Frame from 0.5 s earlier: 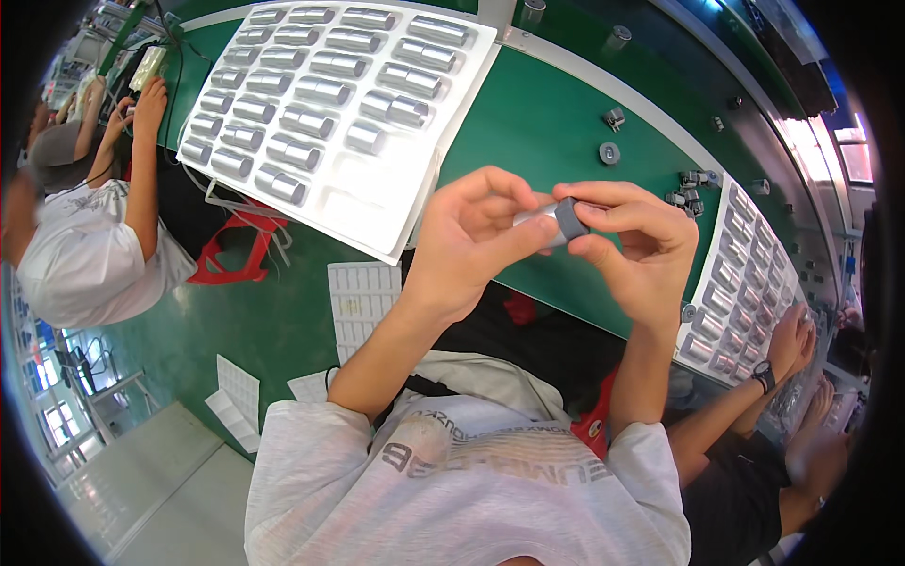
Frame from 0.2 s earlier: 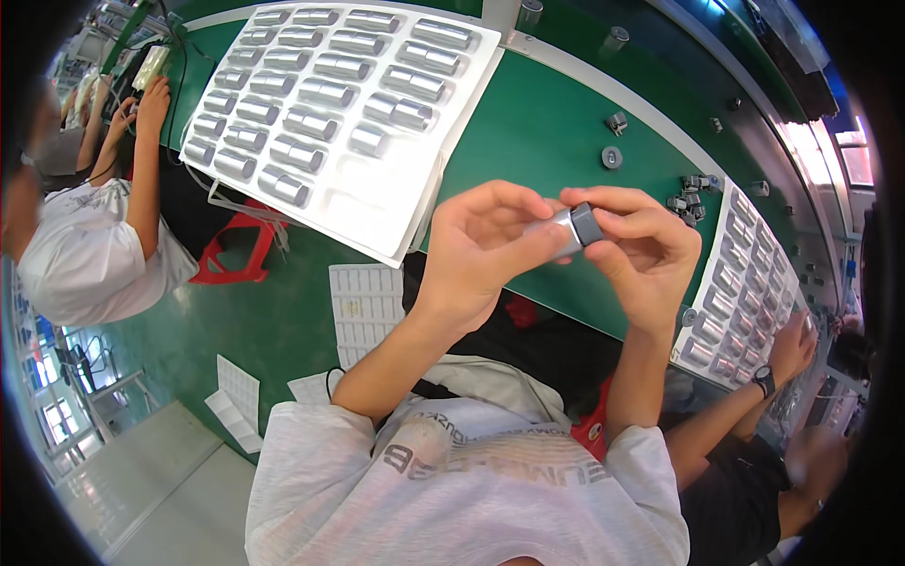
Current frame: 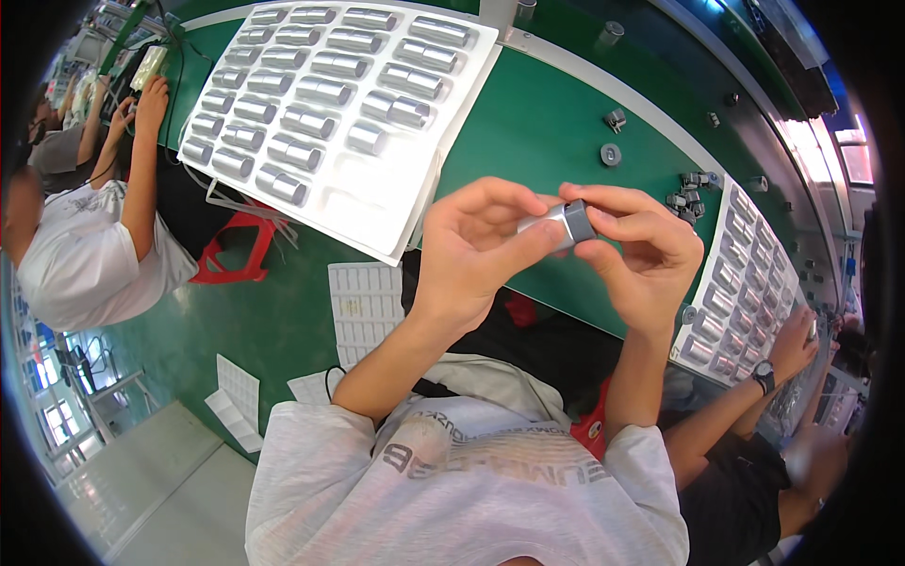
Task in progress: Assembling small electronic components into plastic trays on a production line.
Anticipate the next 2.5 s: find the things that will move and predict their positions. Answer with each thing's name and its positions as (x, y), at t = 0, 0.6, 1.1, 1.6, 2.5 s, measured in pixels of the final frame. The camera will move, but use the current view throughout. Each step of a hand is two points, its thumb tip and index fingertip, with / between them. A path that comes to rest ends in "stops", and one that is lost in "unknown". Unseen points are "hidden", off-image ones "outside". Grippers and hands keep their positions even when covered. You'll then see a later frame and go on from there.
left hand: (551, 231)/(543, 207) (537, 217)/(543, 208) (530, 194)/(559, 194) (536, 190)/(560, 174) (558, 198)/(535, 177)
right hand: (575, 248)/(588, 218) (555, 248)/(576, 213) (550, 231)/(563, 183) (542, 231)/(564, 178) (550, 254)/(578, 178)

